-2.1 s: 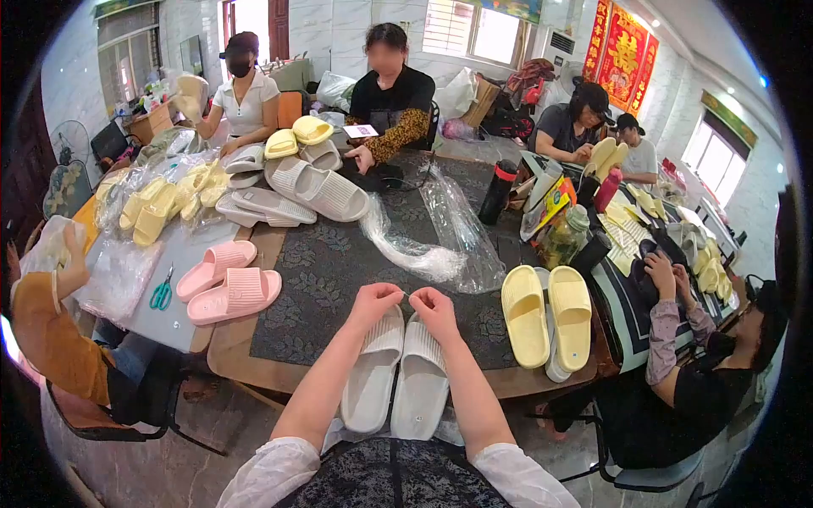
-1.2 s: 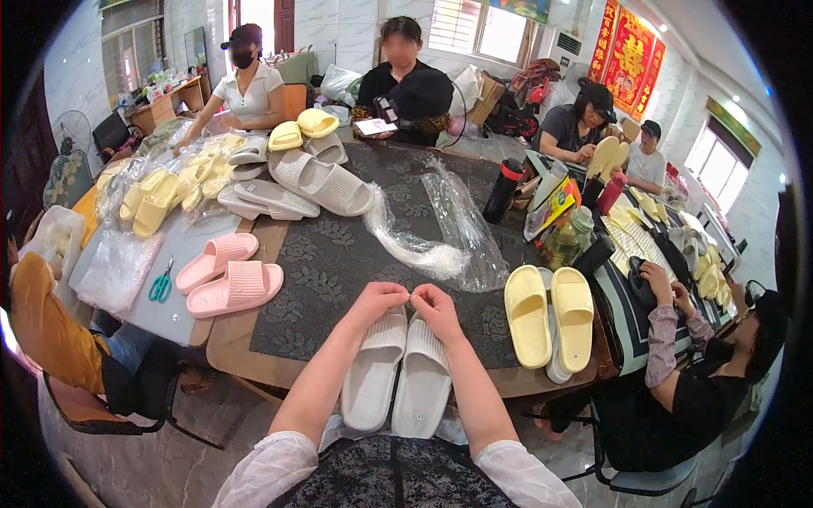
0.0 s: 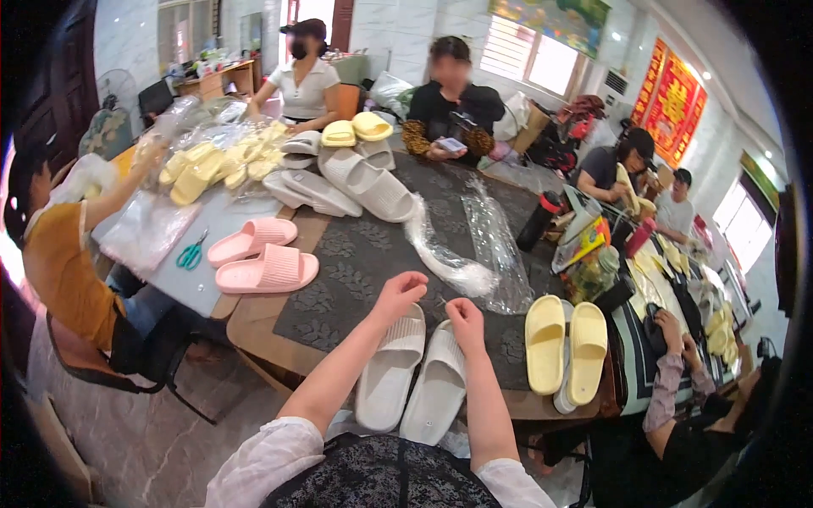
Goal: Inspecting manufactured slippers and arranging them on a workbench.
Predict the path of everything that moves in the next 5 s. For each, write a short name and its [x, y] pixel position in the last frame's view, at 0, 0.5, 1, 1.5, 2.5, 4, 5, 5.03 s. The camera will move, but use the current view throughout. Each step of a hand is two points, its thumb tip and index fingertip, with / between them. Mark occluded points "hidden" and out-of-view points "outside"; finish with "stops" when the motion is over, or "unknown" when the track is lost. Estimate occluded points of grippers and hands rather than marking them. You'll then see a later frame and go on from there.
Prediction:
grey slipper: [389, 372] [389, 372] [389, 372] [433, 373] [587, 346] [661, 330] stops
grey slipper: [436, 386] [436, 386] [444, 376] [471, 370] [620, 328] [653, 315] stops
pink slipper: [252, 239] [252, 239] [271, 248] [314, 286] [315, 310] [385, 368] stops
pink slipper: [267, 271] [275, 270] [305, 273] [351, 298] [354, 302] [435, 355] [440, 381] [440, 381]
left hand: [423, 291]/[425, 280] [255, 270]/[238, 234] [295, 268]/[294, 246] [349, 302]/[348, 294] [329, 302]/[324, 275] [404, 318]/[399, 307] [422, 303]/[420, 303] [421, 303]/[420, 304]
right hand: [448, 306]/[448, 307] [454, 302]/[465, 291] [409, 392]/[430, 377] [440, 374]/[455, 378] [600, 357]/[621, 345] [441, 358]/[446, 332] [432, 312]/[433, 314] [432, 312]/[434, 313]

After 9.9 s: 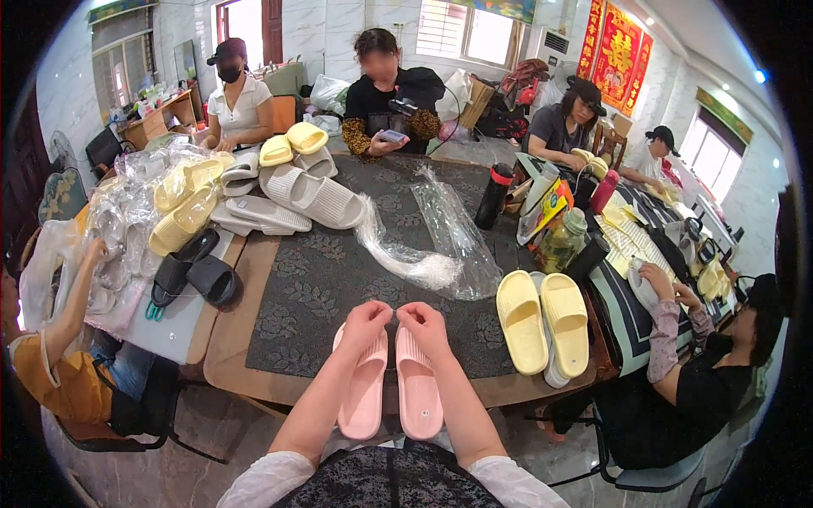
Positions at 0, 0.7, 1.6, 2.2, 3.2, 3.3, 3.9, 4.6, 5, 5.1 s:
pink slipper: [419, 382] [419, 382] [419, 382] [419, 382] [419, 382] [419, 382] [419, 382] [419, 382] [415, 365] [413, 366]
right hand: [403, 312]/[404, 312] [406, 308]/[407, 311] [408, 308]/[408, 308] [400, 314]/[401, 314] [405, 310]/[405, 311] [404, 311]/[403, 312] [406, 310]/[405, 311] [397, 351]/[413, 355] [381, 374]/[401, 367] [384, 371]/[400, 368]

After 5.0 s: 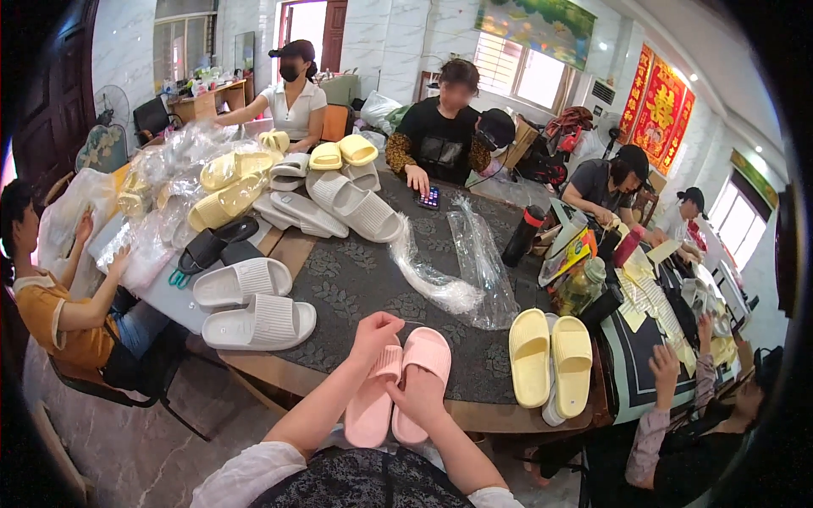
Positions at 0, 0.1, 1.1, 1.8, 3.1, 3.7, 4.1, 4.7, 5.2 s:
pink slipper: [372, 399] [373, 399] [380, 395] [563, 361] [556, 358] stops
pink slipper: [422, 378] [420, 379] [427, 381] [603, 354] [595, 366] stops
grey slipper: [243, 283] [243, 283] [255, 301] [385, 367] [374, 384] [375, 392] stops
grey slipper: [259, 324] [259, 324] [291, 342] [427, 400] [427, 401] stops
thin clear plastic tag fastener: [408, 323] [401, 324] hidden hidden [417, 332] [423, 323] stops
left hand: [399, 322]/[398, 323] [393, 327]/[392, 325] [268, 322]/[271, 303] [412, 377]/[406, 345] [395, 346]/[393, 328] [420, 323]/[421, 322] [417, 322]/[417, 321] [419, 326]/[419, 325] [416, 318]/[416, 317]
right hand: [388, 381]/[408, 379] [392, 379]/[407, 380] [397, 391]/[411, 391] [583, 357]/[589, 362] [424, 338]/[426, 340] [427, 329]/[429, 326] [428, 328]/[429, 328] [427, 328]/[427, 327] [435, 326]/[435, 325]

